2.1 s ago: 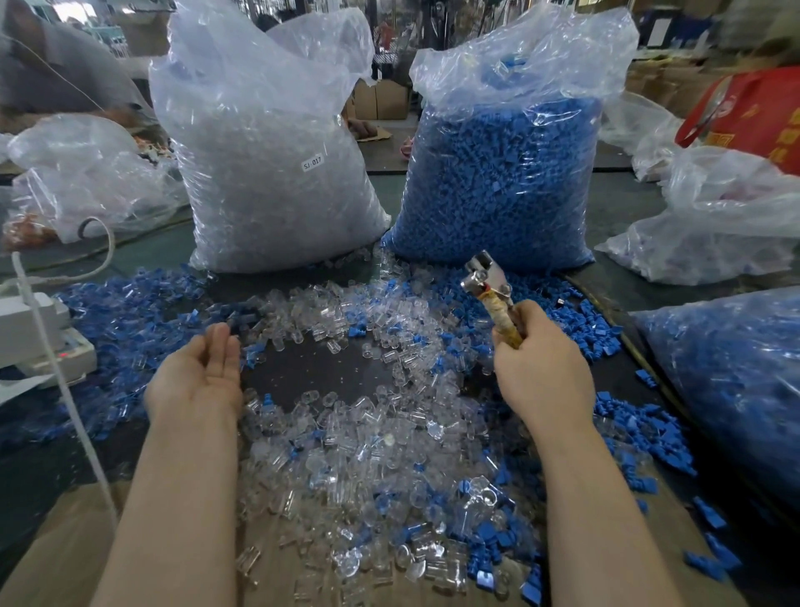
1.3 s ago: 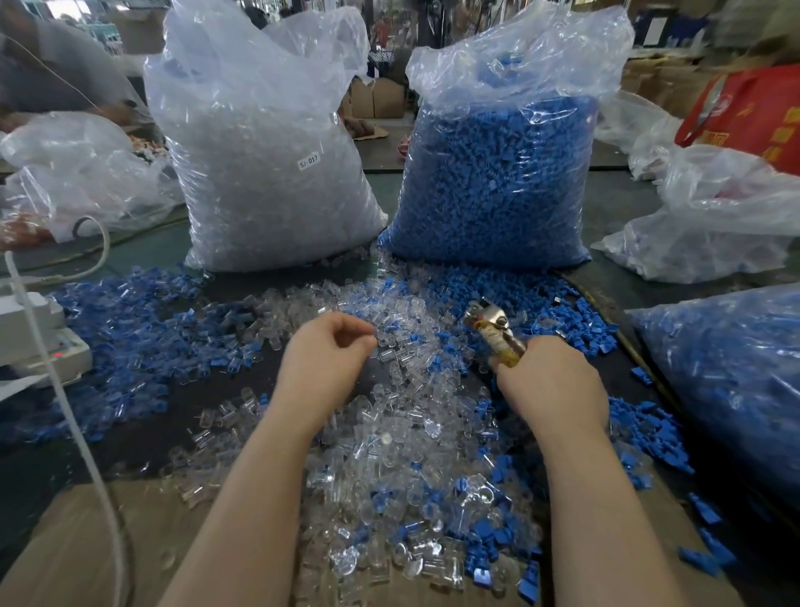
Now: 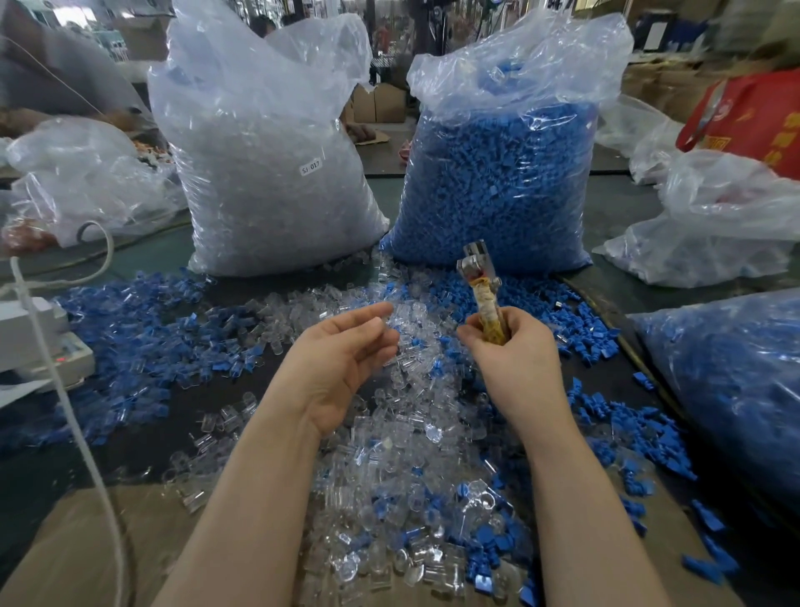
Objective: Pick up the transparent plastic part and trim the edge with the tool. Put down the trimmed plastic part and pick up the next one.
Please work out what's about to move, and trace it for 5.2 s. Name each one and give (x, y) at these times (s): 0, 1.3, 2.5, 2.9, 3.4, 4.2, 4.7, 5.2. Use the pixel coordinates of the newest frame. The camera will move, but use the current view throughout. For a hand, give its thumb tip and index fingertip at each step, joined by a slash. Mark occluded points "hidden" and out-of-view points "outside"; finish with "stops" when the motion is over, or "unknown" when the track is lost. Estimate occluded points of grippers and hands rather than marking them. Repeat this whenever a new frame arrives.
metal cutting pliers with yellow taped handle: (484, 290) (458, 282) (458, 293) (434, 319) (434, 322) (433, 322) (432, 324) (508, 306)
small clear plastic part with blue insert: (386, 323) (425, 325) (406, 303) (400, 299) (403, 294) (402, 293) (394, 294) (238, 355)
left hand: (382, 327)/(392, 313) (417, 328)/(417, 323) (402, 308)/(400, 304) (393, 302)/(395, 297) (399, 302)/(401, 298) (396, 303)/(398, 298) (387, 306)/(387, 300) (221, 358)/(223, 357)
right hand: (457, 322)/(467, 326) (433, 323)/(449, 315) (438, 342)/(446, 340) (434, 371)/(441, 358) (449, 376)/(437, 362) (450, 378)/(439, 365) (449, 374)/(440, 360) (506, 339)/(513, 350)

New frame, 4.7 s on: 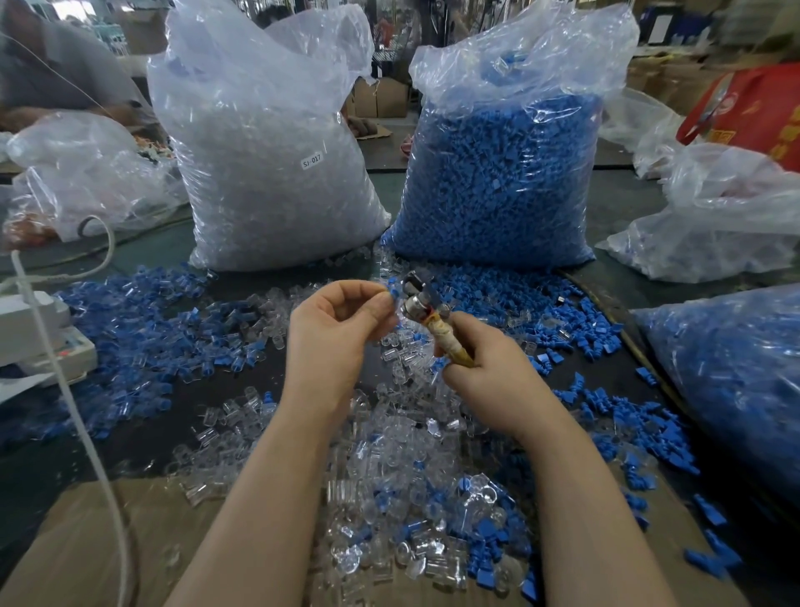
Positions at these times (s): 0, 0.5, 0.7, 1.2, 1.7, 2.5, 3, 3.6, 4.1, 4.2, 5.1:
metal cutting pliers with yellow taped handle: (432, 319) (509, 301) (509, 311) (475, 342) (468, 346) (478, 284) (463, 278) (462, 275) (457, 278) (452, 280) (434, 317)
small clear plastic part with blue insert: (394, 289) (238, 350) hidden hidden hidden hidden hidden hidden hidden hidden hidden
small clear plastic part with blue insert: hidden hidden hidden hidden hidden (403, 316) (406, 312) (428, 307) (428, 307) (426, 306) (400, 287)
left hand: (387, 301)/(387, 295) (221, 353)/(223, 352) (223, 355)/(219, 353) (375, 342)/(376, 330) (370, 365)/(383, 362) (402, 332)/(398, 307) (408, 326)/(397, 310) (427, 318)/(422, 310) (426, 314)/(425, 306) (425, 309)/(421, 308) (395, 296)/(395, 292)
right hand: (449, 370)/(440, 355) (507, 335)/(514, 346) (512, 348)/(521, 358) (473, 370)/(497, 373) (482, 374)/(498, 377) (458, 318)/(468, 329) (436, 313)/(447, 323) (434, 308)/(447, 319) (435, 316)/(437, 323) (433, 319)/(435, 326) (428, 370)/(424, 354)

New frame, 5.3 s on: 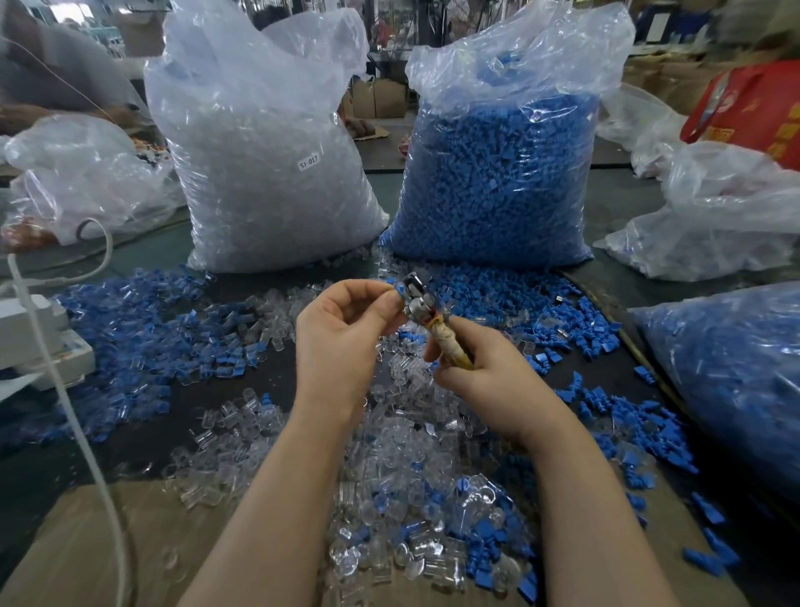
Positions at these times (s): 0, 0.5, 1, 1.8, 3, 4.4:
metal cutting pliers with yellow taped handle: (434, 319) (432, 319) (471, 302) (466, 332) (458, 336) (476, 322)
small clear plastic part with blue insert: (401, 289) (400, 289) (256, 347) hidden hidden hidden
left hand: (395, 298)/(395, 292) (397, 300)/(394, 292) (235, 343)/(240, 336) (435, 371)/(430, 328) (385, 349)/(387, 353) (396, 368)/(398, 364)
right hand: (435, 371)/(430, 360) (442, 372)/(435, 363) (467, 342)/(475, 340) (474, 360)/(486, 359) (472, 358)/(482, 365) (478, 350)/(488, 361)

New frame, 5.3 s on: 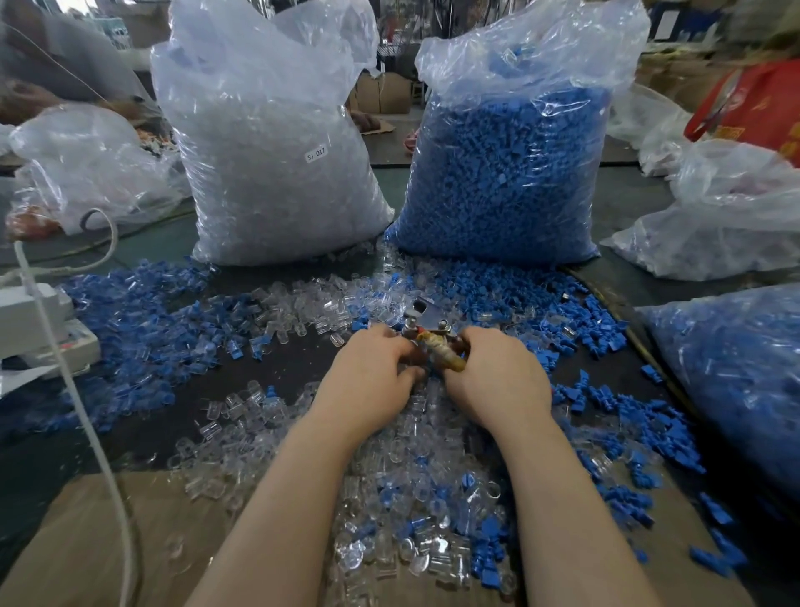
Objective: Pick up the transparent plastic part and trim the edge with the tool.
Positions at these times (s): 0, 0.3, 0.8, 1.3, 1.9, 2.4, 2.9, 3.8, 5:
metal cutting pliers with yellow taped handle: (432, 338) (430, 337) (455, 334) (432, 343) (455, 307) (464, 283) (469, 278) (467, 275) (440, 314)
small clear plastic part with blue insert: hidden hidden hidden hidden hidden (416, 315) (413, 313) (434, 301) (408, 287)
left hand: (421, 362)/(418, 354) (425, 365)/(425, 358) (401, 359)/(423, 351) (405, 362)/(407, 359) (415, 371)/(426, 356) (411, 323)/(420, 310) (404, 318)/(408, 306) (432, 310)/(427, 302) (403, 294)/(400, 288)
right hand: (444, 358)/(456, 355) (438, 356)/(456, 357) (461, 356)/(479, 358) (443, 366)/(459, 364) (453, 335)/(458, 317) (443, 316)/(454, 318) (439, 309)/(447, 316) (437, 305)/(451, 316) (439, 352)/(433, 342)

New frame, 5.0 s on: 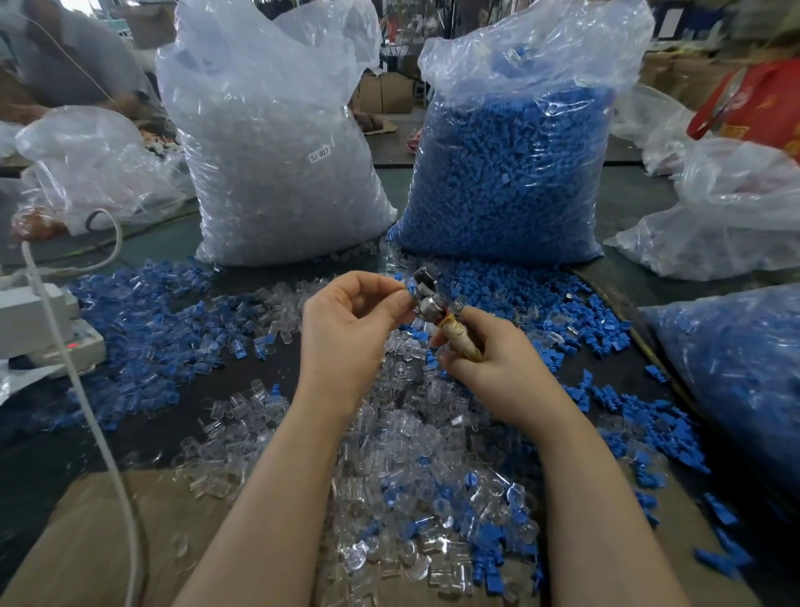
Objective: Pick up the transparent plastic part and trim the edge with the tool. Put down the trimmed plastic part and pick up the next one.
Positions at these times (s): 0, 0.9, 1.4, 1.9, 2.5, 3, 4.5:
metal cutting pliers with yellow taped handle: (444, 315) (458, 307) (468, 316) (425, 340) (427, 348) (446, 320) (456, 290)
small clear plastic part with blue insert: (411, 289) (260, 331) hidden hidden hidden hidden hidden
small clear plastic part with blue insert: hidden hidden hidden hidden hidden (370, 341) (433, 314)
left hand: (406, 296)/(404, 290) (243, 321)/(246, 316) (254, 344)/(236, 330) (332, 356)/(348, 338) (355, 366)/(363, 338) (375, 348)/(371, 332) (435, 321)/(431, 319)
right hand: (443, 354)/(437, 344) (464, 345)/(458, 338) (473, 346)/(479, 348) (442, 362)/(448, 355) (446, 369)/(446, 360) (439, 345)/(457, 342) (443, 327)/(441, 318)

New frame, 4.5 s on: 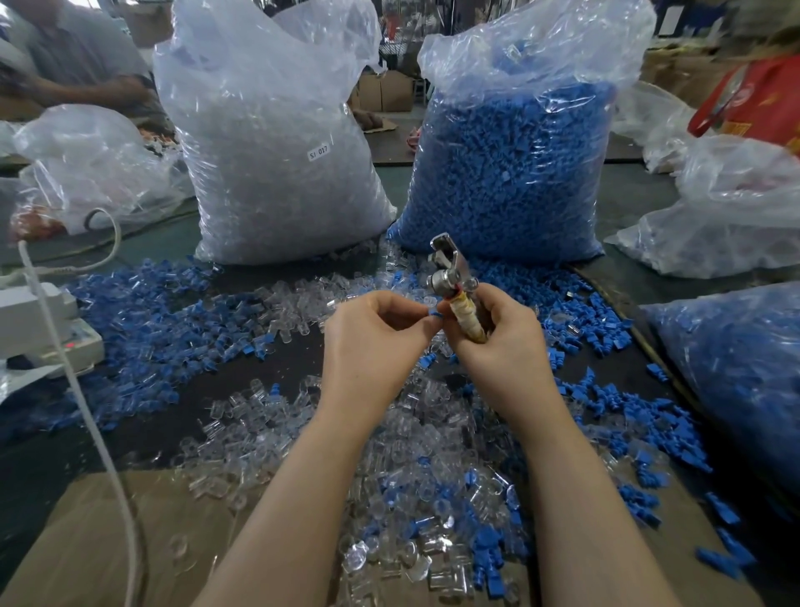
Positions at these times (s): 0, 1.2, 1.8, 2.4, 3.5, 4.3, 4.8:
metal cutting pliers with yellow taped handle: (456, 287) (444, 309) (452, 301) (476, 300) (473, 304) (469, 307) (454, 304)
small clear plastic part with blue insert: (434, 310) (414, 286) (376, 292) hidden hidden hidden hidden
left hand: (435, 317)/(432, 315) (409, 296)/(409, 288) (371, 296)/(368, 289) (267, 330)/(258, 314) (409, 357)/(439, 342) (417, 362)/(422, 358) (435, 334)/(449, 326)
right hand: (443, 324)/(441, 315) (453, 351)/(442, 339) (456, 340)/(455, 334) (479, 334)/(482, 336) (475, 335)/(480, 331) (471, 334)/(475, 325) (450, 336)/(454, 333)

